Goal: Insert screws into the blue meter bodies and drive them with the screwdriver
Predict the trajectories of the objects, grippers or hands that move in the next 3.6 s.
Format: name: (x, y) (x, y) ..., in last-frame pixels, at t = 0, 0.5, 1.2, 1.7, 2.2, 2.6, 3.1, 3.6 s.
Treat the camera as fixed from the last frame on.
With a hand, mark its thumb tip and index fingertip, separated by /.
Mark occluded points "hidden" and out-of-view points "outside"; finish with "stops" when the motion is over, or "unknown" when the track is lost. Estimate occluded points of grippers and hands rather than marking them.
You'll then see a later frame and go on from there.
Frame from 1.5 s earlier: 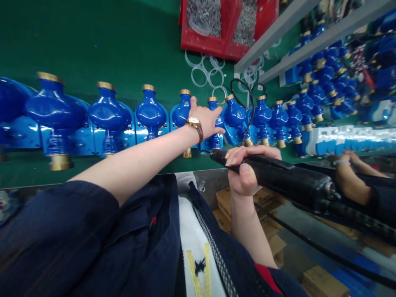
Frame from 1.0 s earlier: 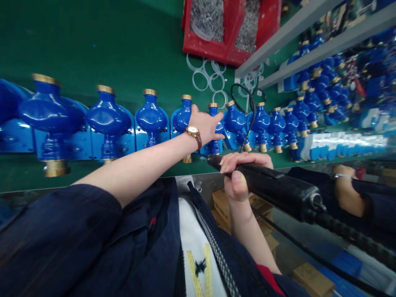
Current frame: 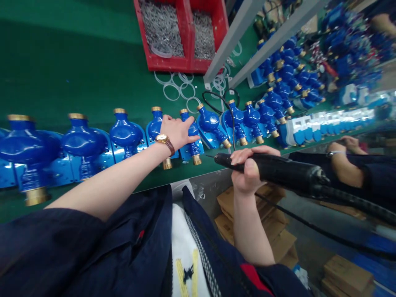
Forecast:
black electric screwdriver: (275, 169) (266, 161) (252, 158) (242, 152) (206, 111) (185, 87) (155, 74) (146, 84)
blue meter body: (210, 124) (210, 124) (210, 124) (210, 124) (210, 124) (210, 124) (210, 124) (198, 134)
left hand: (201, 137)/(192, 122) (200, 137)/(191, 122) (201, 138)/(192, 123) (201, 139)/(193, 123) (194, 136)/(187, 115) (176, 167)/(174, 157) (120, 219)/(124, 213) outside
right hand: (250, 158)/(262, 151) (240, 153)/(251, 147) (223, 154)/(232, 149) (221, 152)/(228, 147) unknown

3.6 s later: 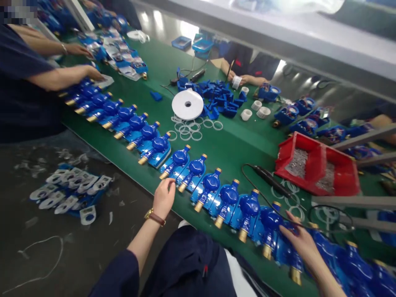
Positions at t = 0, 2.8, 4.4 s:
blue meter body: (293, 239) hidden (272, 227)
blue meter body: (322, 249) (302, 239) (292, 235)
blue meter body: hidden (322, 244) (353, 242)
left hand: (174, 183)/(177, 182) (334, 257)/(330, 241) (216, 185)/(208, 180)
right hand: (284, 220)/(285, 209) (369, 284)/(357, 269) (292, 243)/(301, 233)

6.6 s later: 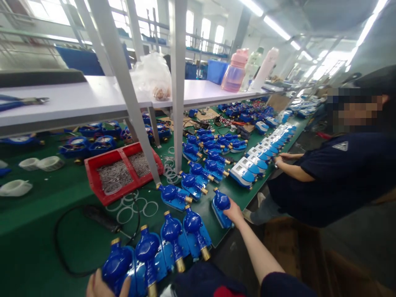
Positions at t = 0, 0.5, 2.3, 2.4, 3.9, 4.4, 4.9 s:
blue meter body: (172, 234) (175, 234) (202, 218) stops
blue meter body: (194, 226) (195, 226) (217, 208) stops
blue meter body: (222, 204) (227, 191) stops
blue meter body: (148, 252) (150, 251) (185, 231) stops
blue meter body: (119, 270) (119, 273) (162, 246) stops
blue meter body: hidden hidden outside outside (130, 224) stops
blue meter body: hidden hidden outside outside (119, 281) hidden hidden
blue meter body: hidden hidden outside outside outside (116, 226) (114, 231)
right hand: (226, 211)/(226, 196) (195, 242)/(202, 217) outside outside outside/(115, 271) unknown

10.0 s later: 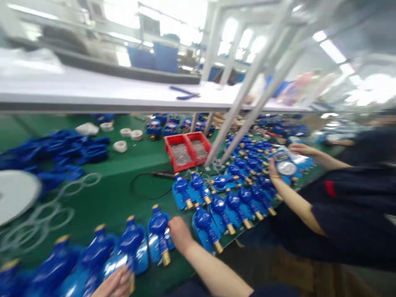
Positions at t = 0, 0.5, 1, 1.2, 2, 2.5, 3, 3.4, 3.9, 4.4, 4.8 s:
handful of small screws: hidden hidden (124, 282) outside outside outside outside outside outside hidden hidden

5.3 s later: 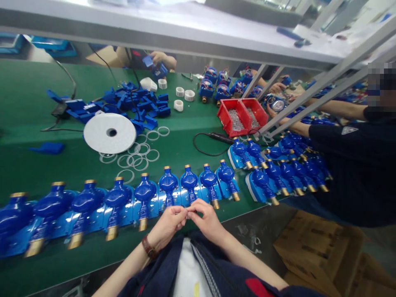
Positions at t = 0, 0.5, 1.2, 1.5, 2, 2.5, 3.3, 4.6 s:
handful of small screws: hidden (175, 223) (176, 222) (177, 222) hidden hidden hidden (145, 234)
left hand: (190, 209)/(186, 219) (184, 207)/(183, 207) (189, 204)/(187, 211) (181, 207)/(185, 207) (171, 211)/(170, 216) (164, 209)/(165, 215) (154, 213)/(154, 216) (151, 217)/(148, 220)
right hand: (188, 213)/(185, 215) (204, 184)/(201, 185) (189, 211)/(186, 212) (199, 184)/(199, 188) (200, 183)/(202, 186) (178, 199)/(178, 200) (188, 186)/(188, 187) (156, 218)/(159, 215)

